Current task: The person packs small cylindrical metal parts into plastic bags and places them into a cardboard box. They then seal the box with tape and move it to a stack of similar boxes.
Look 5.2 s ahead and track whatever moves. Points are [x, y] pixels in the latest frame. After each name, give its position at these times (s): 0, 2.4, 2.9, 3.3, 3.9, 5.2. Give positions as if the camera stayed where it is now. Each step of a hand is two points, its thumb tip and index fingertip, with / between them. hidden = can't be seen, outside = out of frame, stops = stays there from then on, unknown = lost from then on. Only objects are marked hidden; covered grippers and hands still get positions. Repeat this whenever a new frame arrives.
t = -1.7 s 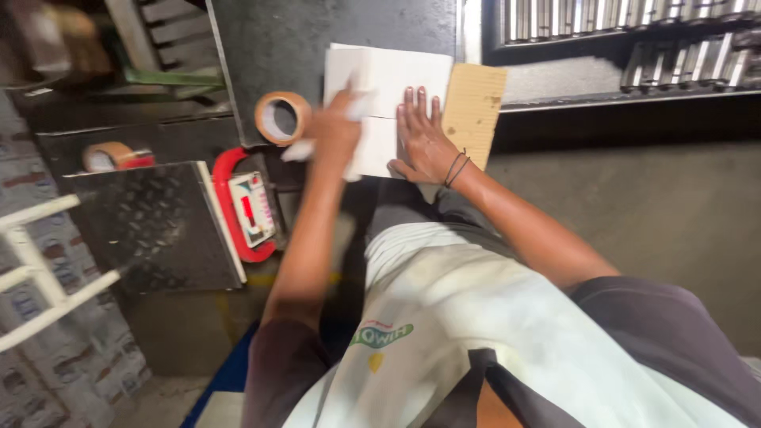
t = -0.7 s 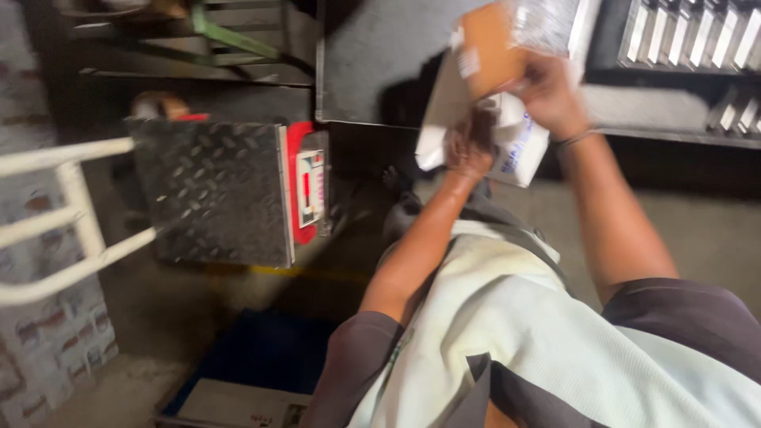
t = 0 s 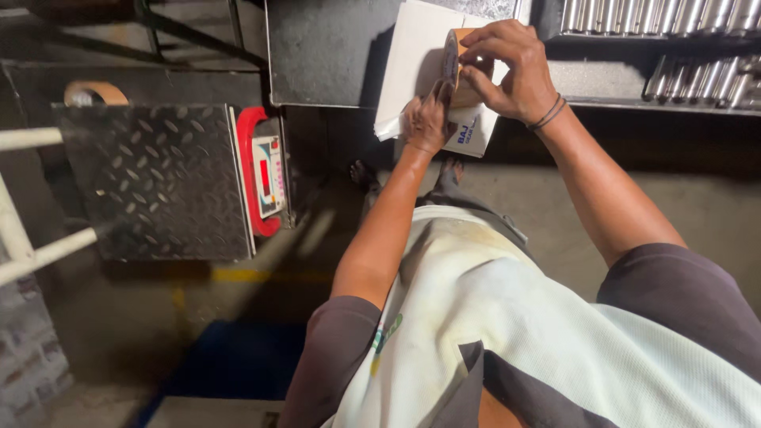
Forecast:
white printed cardboard box: [434, 78] [434, 78] [434, 78] [434, 78] [408, 109] [197, 227]
brown tape roll: [466, 65] hidden [414, 162] [330, 88] [318, 54] [318, 54]
folded bundle of plastic bags: hidden hidden [366, 174] [340, 183] [392, 154] hidden
left hand: [456, 118]/[453, 71] [434, 138]/[421, 144] [405, 157]/[395, 153] [345, 152]/[353, 151] [395, 166]/[397, 158] [229, 205]/[243, 195]
right hand: [468, 71]/[469, 59] [405, 29]/[423, 6] [394, 130]/[397, 126] [317, 112]/[320, 85] [449, 17]/[450, 12] [128, 79]/[140, 96]

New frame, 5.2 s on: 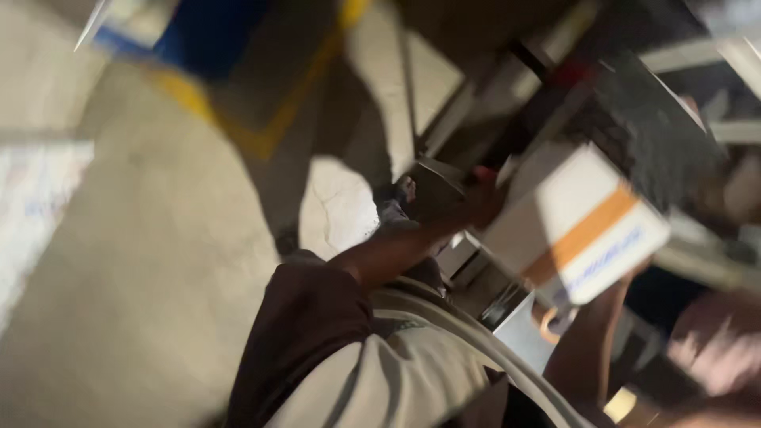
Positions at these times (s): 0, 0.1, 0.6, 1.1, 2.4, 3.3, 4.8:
white printed cardboard box: [574, 226] [492, 234] outside outside outside hidden hidden
folded bundle of plastic bags: hidden hidden [137, 395] outside hidden outside [368, 216]
left hand: [519, 176]/[510, 182] [444, 202]/[441, 210] [126, 382]/[137, 366] outside outside outside [385, 230]/[380, 225]
right hand: [660, 220]/[637, 196] [586, 194]/[567, 178] [38, 339]/[40, 346] outside outside outside [654, 398]/outside

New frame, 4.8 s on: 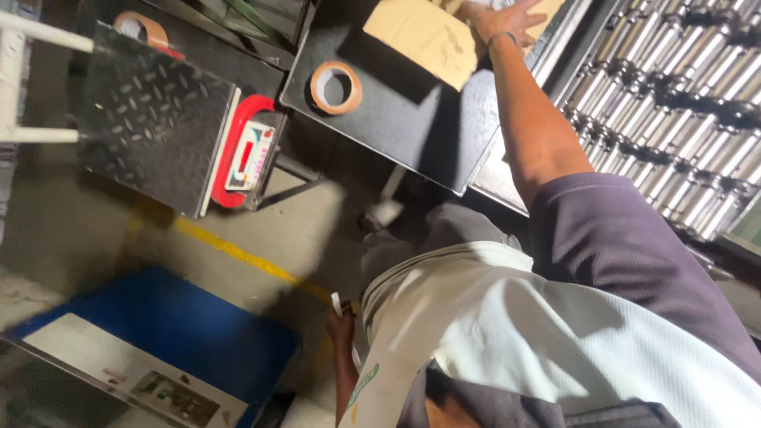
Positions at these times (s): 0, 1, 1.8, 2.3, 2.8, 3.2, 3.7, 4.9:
folded bundle of plastic bags: [338, 308] [399, 173] [413, 171] [489, 159] [473, 156] [498, 167] [502, 171] [414, 158]
brown cardboard box with dividers: [458, 24] [465, 127] [473, 118] stops
cylindrical metal part: hidden hidden hidden hidden hidden [690, 208] [643, 212] [453, 146]
clear plastic bag: hidden hidden hidden hidden [506, 161] [534, 174] [531, 177] [450, 146]
left hand: [349, 291]/[350, 290] [419, 196]/[407, 127] [429, 140]/[439, 134] [503, 169]/[497, 167] [490, 164]/[484, 158] [514, 171]/[504, 169] [515, 176]/[509, 164] [444, 145]/[440, 133]
right hand: outside [473, 175]/[513, 149] [470, 180]/[495, 154] [504, 191]/[523, 174] [668, 222]/[713, 220] [667, 213]/[692, 210] [655, 224]/[650, 213] [437, 150]/[454, 142]

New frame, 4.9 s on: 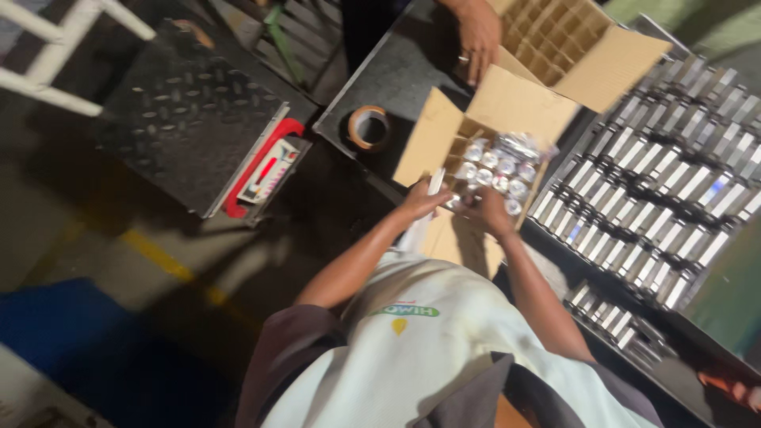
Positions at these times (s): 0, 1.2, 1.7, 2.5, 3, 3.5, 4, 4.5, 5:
folded bundle of plastic bags: [427, 204] [502, 202] [510, 204] [415, 221] [420, 224] [455, 198] [482, 199] [505, 208] [501, 214]
cylindrical metal part: hidden [650, 271] [544, 228] [438, 197] hidden hidden hidden [442, 200] [442, 200]
cylindrical metal part: hidden hidden hidden hidden hidden hidden hidden [620, 258] [556, 206]
clear plastic bag: hidden [522, 216] [524, 203] [435, 195] hidden hidden hidden [442, 200] [442, 200]
clear plastic bag: hidden hidden hidden hidden hidden [489, 219] [499, 211] [519, 225] [518, 228]
left hand: [458, 197]/[452, 188] [513, 211]/[502, 205] [520, 218]/[516, 206] [428, 190]/[427, 198] [434, 204]/[441, 201] [482, 196]/[471, 205] [487, 208]/[477, 201] [512, 218]/[498, 214] [513, 223]/[498, 219]
right hand: [450, 201]/[464, 197] [620, 259]/[669, 268] [550, 241]/[542, 238] [435, 204]/[431, 193] [447, 188]/[452, 177] [499, 215]/[505, 208] [605, 251]/[637, 253] [619, 251]/[636, 258] [549, 238]/[587, 234]

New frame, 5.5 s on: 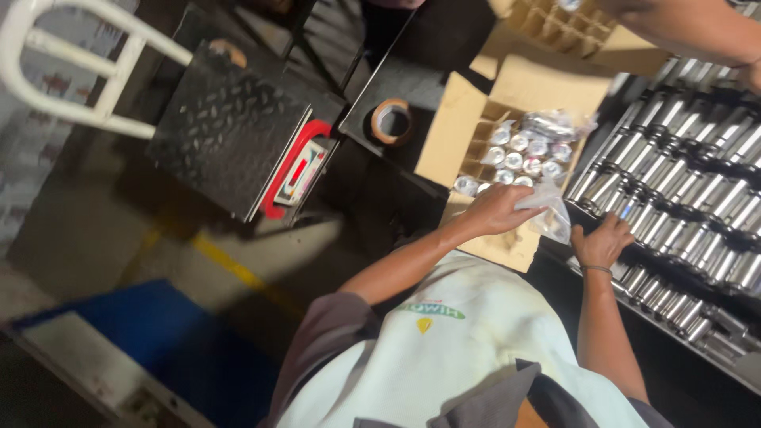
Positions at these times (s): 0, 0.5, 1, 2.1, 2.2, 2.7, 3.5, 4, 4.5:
folded bundle of plastic bags: [530, 201] [480, 192] [496, 203] [456, 209] [456, 211] [469, 218] [478, 219] stops
cylindrical metal part: [601, 237] [600, 289] [584, 283] [495, 205] stops
clear plastic bag: [551, 215] [503, 212] [521, 223] [491, 202] [491, 199] [498, 200] stops
left hand: [541, 210]/[523, 206] [494, 199]/[491, 197] [513, 209]/[509, 210] [477, 192]/[473, 205] [479, 188]/[475, 200] [488, 205]/[492, 208] [498, 201]/[498, 203] stops
right hand: [573, 220]/[608, 205] [632, 285]/[639, 286] [577, 291]/[596, 287] [491, 212]/[497, 197] [490, 208]/[496, 196] [508, 210]/[515, 207] [522, 241]/[525, 240] stops

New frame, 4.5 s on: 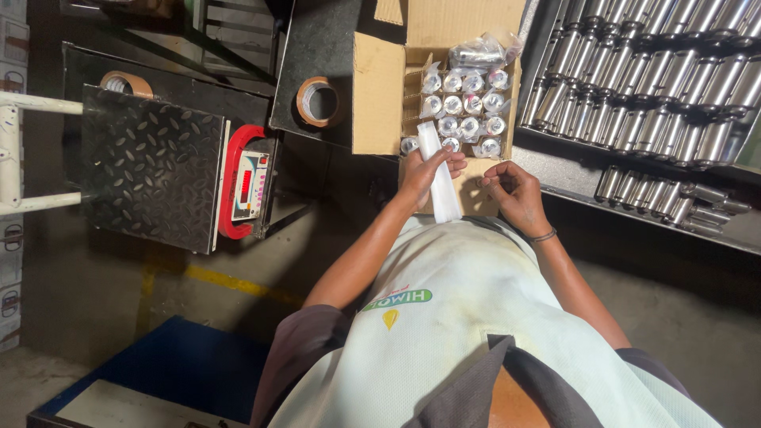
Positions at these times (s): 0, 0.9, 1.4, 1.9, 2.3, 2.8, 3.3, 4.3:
folded bundle of plastic bags: [439, 171] [479, 165] [456, 137] [436, 162] [438, 176] [468, 139] [476, 134] [413, 186]
cylindrical metal part: hidden hidden [548, 108] [489, 165] [479, 130] hidden hidden hidden
cylindrical metal part: hidden hidden hidden hidden hidden hidden [654, 89] [412, 129]
clear plastic bag: hidden [490, 163] [468, 122] [481, 160] [478, 130] hidden hidden hidden
clear plastic bag: hidden hidden hidden hidden hidden [486, 178] [496, 143] [412, 129]
left hand: [451, 147]/[454, 149] [493, 175]/[480, 176] [468, 137]/[463, 133] [453, 129]/[458, 131] [449, 152]/[453, 150] [478, 151]/[475, 147] [490, 137]/[480, 133] [418, 163]/[419, 158]
right hand: [484, 182]/[487, 178] [491, 187]/[498, 158] [545, 108]/[542, 127] [492, 167]/[492, 148] [475, 142]/[489, 130] [503, 163]/[520, 143] [649, 76]/[664, 95] [413, 137]/[405, 116]

